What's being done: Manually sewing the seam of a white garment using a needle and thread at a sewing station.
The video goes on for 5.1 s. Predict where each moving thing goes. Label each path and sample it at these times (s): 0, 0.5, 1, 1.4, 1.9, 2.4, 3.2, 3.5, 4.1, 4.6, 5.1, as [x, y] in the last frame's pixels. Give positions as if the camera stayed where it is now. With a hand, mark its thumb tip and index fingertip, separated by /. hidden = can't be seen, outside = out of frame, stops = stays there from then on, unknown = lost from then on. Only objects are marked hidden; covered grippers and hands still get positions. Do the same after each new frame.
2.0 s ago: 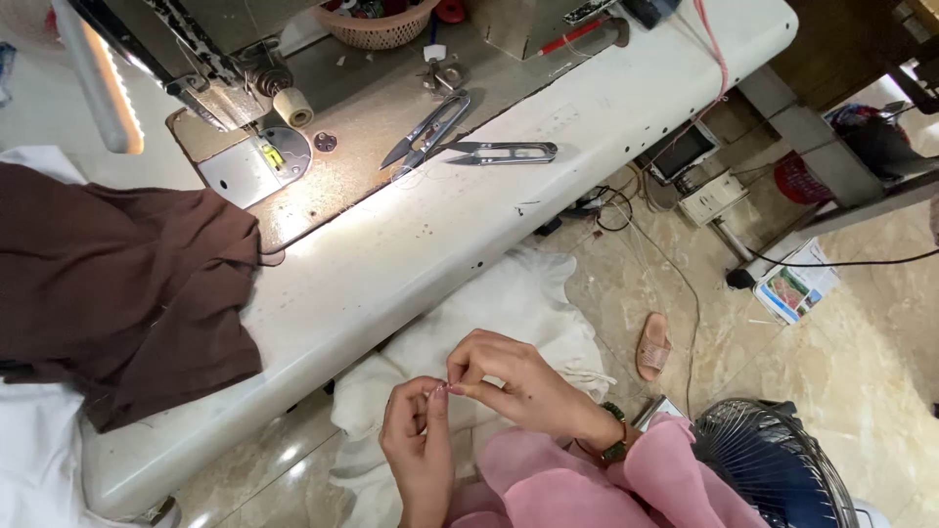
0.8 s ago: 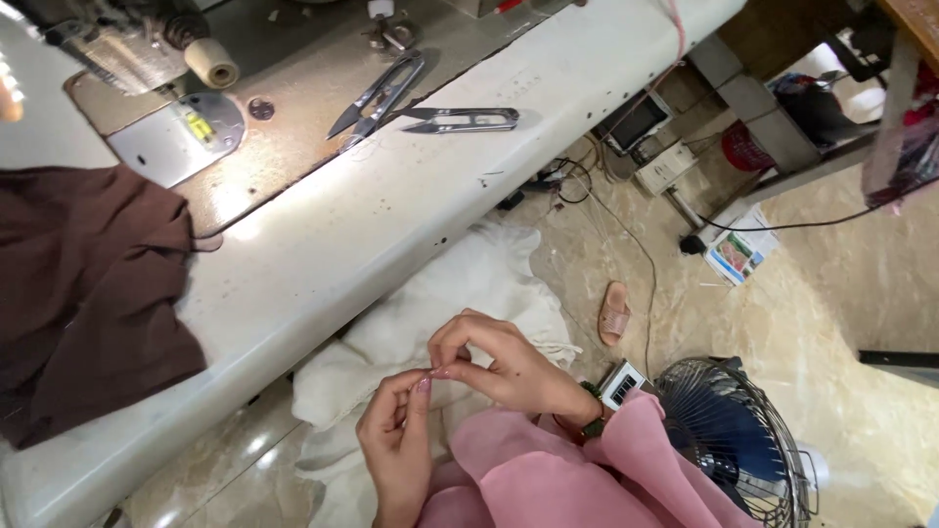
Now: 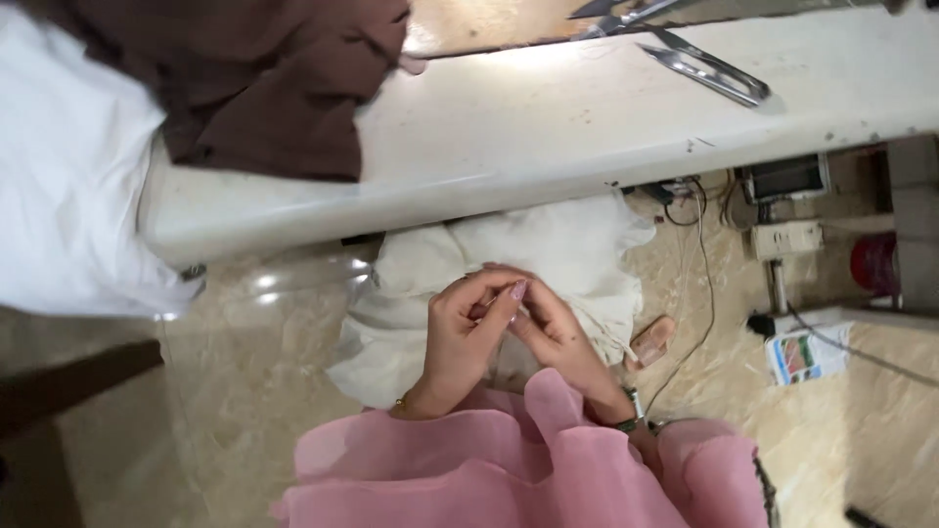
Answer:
cream-white garment: [491, 271] [491, 271] [491, 271] [491, 271] [491, 271] [491, 271] [491, 271] [485, 302] [503, 286] [493, 280] [487, 285]
needle with white thread: hidden hidden [461, 297] [450, 293] [434, 287] [451, 280] hidden hidden hidden hidden hidden
left hand: [515, 289]/[522, 281] [503, 328]/[512, 317] [337, 312]/[340, 299] [446, 340]/[457, 328] [207, 292]/[215, 281] [249, 282]/[250, 271] [396, 304]/[401, 298] [416, 317]/[422, 308] [439, 270]/[448, 268] [472, 265]/[503, 253] [513, 332]/[505, 293]
right hand: [508, 313]/[497, 273] [464, 354]/[467, 277] [578, 298]/[564, 296] [479, 366]/[465, 339] [629, 257]/[625, 254] [656, 233]/[645, 235] [670, 254]/[673, 247] [507, 293]/[500, 264] [603, 274]/[613, 274] [538, 277]/[549, 260] [551, 291]/[560, 281]

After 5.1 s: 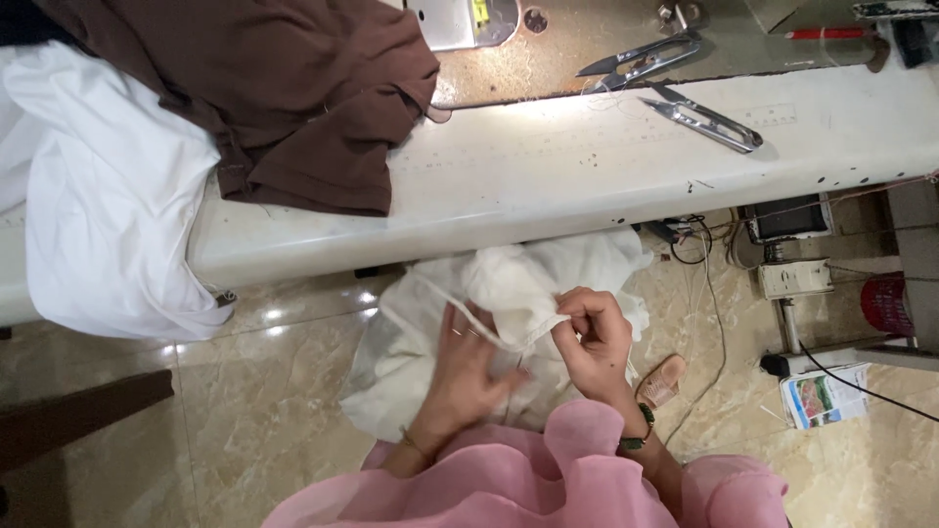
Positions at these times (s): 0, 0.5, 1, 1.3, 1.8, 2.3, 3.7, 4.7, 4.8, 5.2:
cream-white garment: [491, 315] [496, 336] [506, 378] [489, 354] [443, 385] [457, 378] [448, 376] [510, 347] [504, 346] [483, 346]
left hand: [518, 358]/[510, 321] [558, 324]/[560, 320] [410, 383]/[418, 365] [443, 414]/[442, 382] [472, 379]/[440, 314] [523, 464]/[528, 456] [476, 356]/[476, 354] [476, 354]/[459, 321] [412, 370]/[385, 368] [476, 473]/[482, 446]
right hand: [554, 320]/[563, 310] [571, 304]/[579, 291] [571, 305]/[574, 295] [528, 302]/[533, 294] [528, 318]/[535, 318] [497, 312]/[497, 304] [585, 361]/[589, 368] [574, 295]/[579, 289] [584, 294]/[592, 286] [571, 291]/[581, 282]

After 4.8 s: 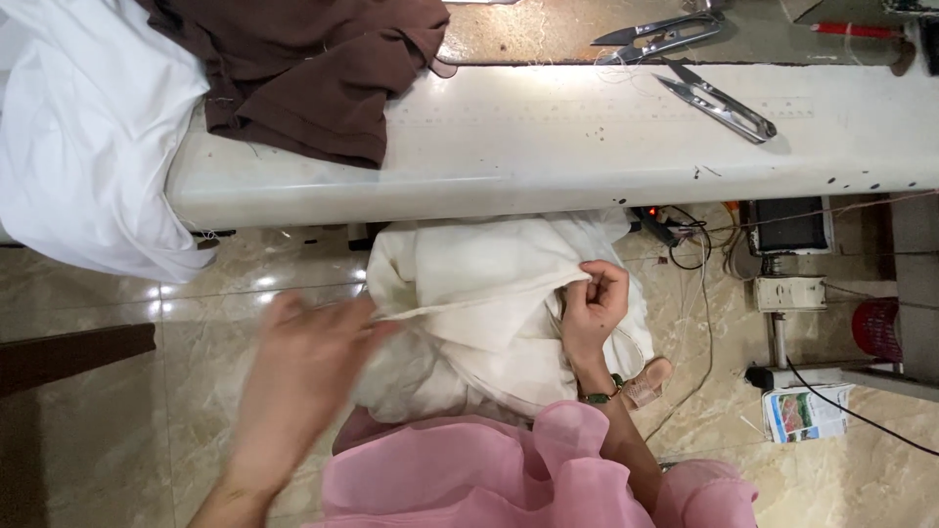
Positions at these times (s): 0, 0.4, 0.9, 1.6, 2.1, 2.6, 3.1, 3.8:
cream-white garment: [491, 311] [477, 313] [457, 308] [454, 311] [457, 311] [459, 309] [455, 311] [463, 311]
left hand: [394, 334]/[367, 330] [454, 446]/[462, 419] [493, 302]/[514, 296] [464, 290]/[474, 284] [471, 289]/[479, 282] [458, 283]/[473, 284] [463, 288]/[470, 282] [462, 288]/[464, 287]
right hand: [579, 276]/[588, 268] [566, 271]/[578, 262] [561, 289]/[578, 282] [530, 284]/[542, 276] [519, 295]/[544, 270] [501, 277]/[503, 267] [485, 282]/[488, 269] [533, 301]/[528, 296]

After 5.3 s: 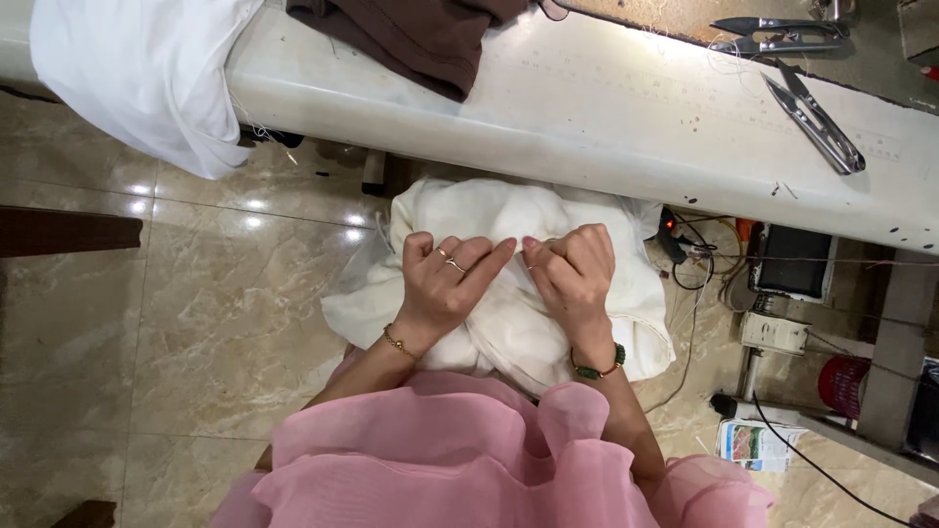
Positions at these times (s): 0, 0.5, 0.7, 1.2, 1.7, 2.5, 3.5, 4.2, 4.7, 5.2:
left hand: [493, 254]/[510, 241] [499, 265]/[496, 252] [493, 266]/[499, 254] [507, 303]/[501, 282] [491, 257]/[515, 262] [434, 256]/[437, 239] [495, 300]/[515, 324] [490, 265]/[500, 256] [486, 263]/[495, 252] [486, 253]/[492, 243]
right hand: [521, 242]/[539, 258] [519, 244]/[533, 254] [516, 245]/[529, 253] [518, 238]/[531, 252] [523, 240]/[538, 247] [523, 245]/[534, 244] [521, 249]/[531, 253] [530, 262]/[543, 262] [513, 259]/[528, 256] [538, 293]/[532, 280]

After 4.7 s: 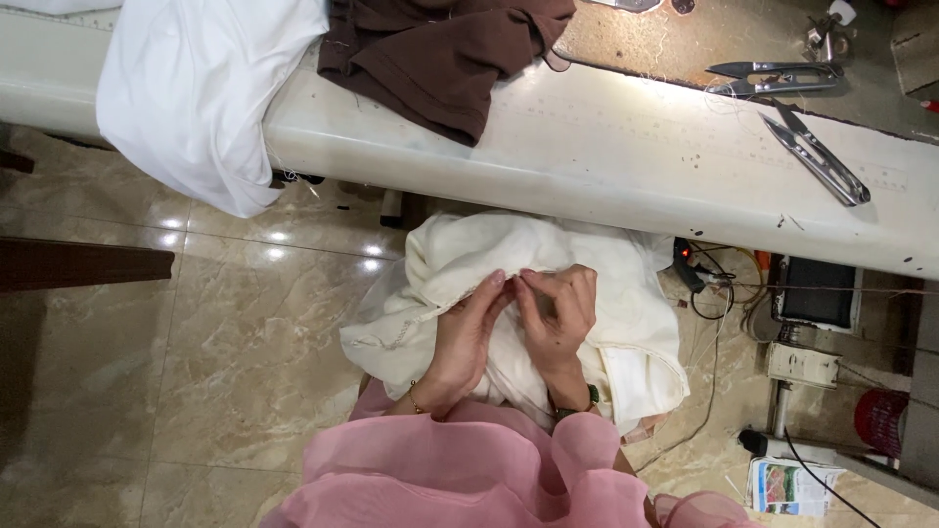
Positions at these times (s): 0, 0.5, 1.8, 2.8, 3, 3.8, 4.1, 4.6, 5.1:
needle with white thread: hidden [531, 299] [510, 283] hidden hidden hidden hidden hidden hidden
left hand: [491, 282]/[500, 271] [491, 272]/[496, 262] [493, 276]/[502, 269] [502, 277]/[516, 279] stops
right hand: [516, 277]/[529, 274] [541, 310]/[535, 297] [515, 291]/[516, 284] stops

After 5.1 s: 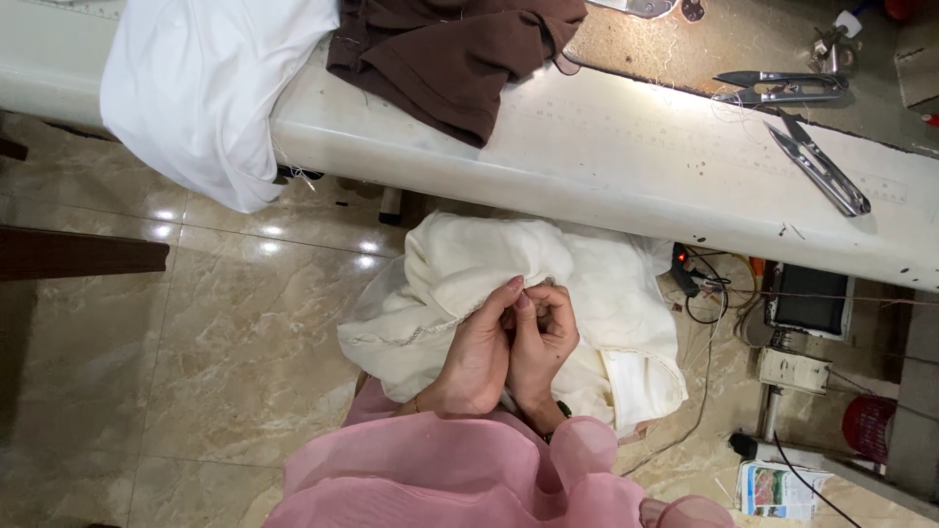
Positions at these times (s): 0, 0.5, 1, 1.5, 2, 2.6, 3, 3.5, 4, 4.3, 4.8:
needle with white thread: hidden hidden hidden hidden hidden [540, 268] [666, 279] [640, 278] [617, 277] [525, 293] [632, 274]
left hand: [510, 286]/[520, 291] [509, 284]/[522, 287] [512, 286]/[527, 286] [517, 289]/[530, 288] [506, 286]/[516, 280] [499, 286]/[501, 266] [489, 278]/[491, 266] [505, 288]/[506, 281] [500, 287]/[501, 275] [506, 291]/[510, 283] [510, 291]/[511, 279]
right hand: [521, 295]/[524, 296] [521, 297]/[524, 293] [522, 296]/[528, 295] [523, 295]/[529, 293] [517, 304]/[531, 288] [554, 283]/[549, 270] [764, 285]/[733, 287] [549, 304]/[560, 271] [626, 277]/[627, 270] [539, 290]/[542, 283] [680, 267]/[679, 271]

